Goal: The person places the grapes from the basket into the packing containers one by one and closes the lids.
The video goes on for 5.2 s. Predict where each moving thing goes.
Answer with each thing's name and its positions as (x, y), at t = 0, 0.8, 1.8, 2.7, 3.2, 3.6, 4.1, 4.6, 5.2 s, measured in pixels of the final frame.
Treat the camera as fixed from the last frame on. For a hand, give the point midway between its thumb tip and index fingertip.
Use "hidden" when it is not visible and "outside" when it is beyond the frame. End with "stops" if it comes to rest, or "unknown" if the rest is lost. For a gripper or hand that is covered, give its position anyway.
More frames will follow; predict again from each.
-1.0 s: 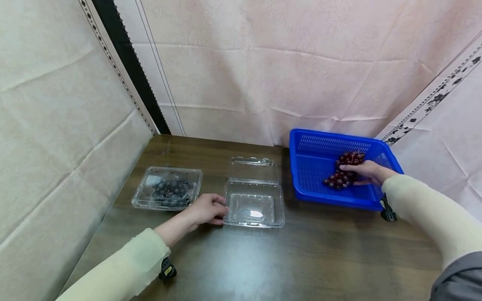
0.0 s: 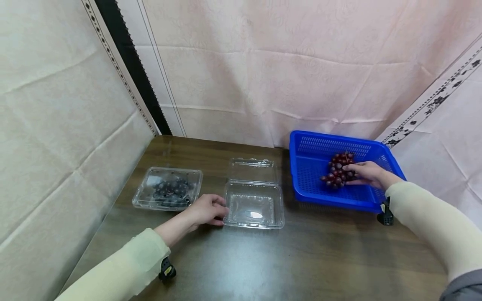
bunch of red grapes: (339, 170) (340, 153) (337, 149) (304, 158) (287, 167) (277, 174) (266, 184) (258, 190) (254, 192)
right hand: (345, 167) (345, 149) (341, 142) (306, 147) (290, 154) (280, 163) (269, 172) (262, 178) (255, 183)

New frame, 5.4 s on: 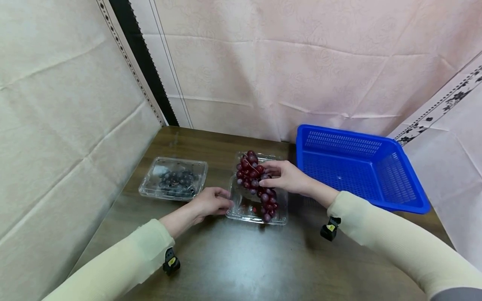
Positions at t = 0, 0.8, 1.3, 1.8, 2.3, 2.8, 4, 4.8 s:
bunch of red grapes: (257, 184) (254, 194) (255, 203) (254, 205) (251, 202) stops
right hand: (257, 174) (254, 188) (256, 195) (251, 195) (253, 183) (265, 155) (269, 155) (280, 145)

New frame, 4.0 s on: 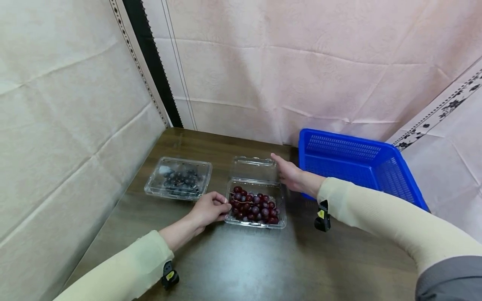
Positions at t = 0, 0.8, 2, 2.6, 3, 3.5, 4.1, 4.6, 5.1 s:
right hand: (272, 156) (284, 147) (280, 178) (274, 201) (274, 205) unknown

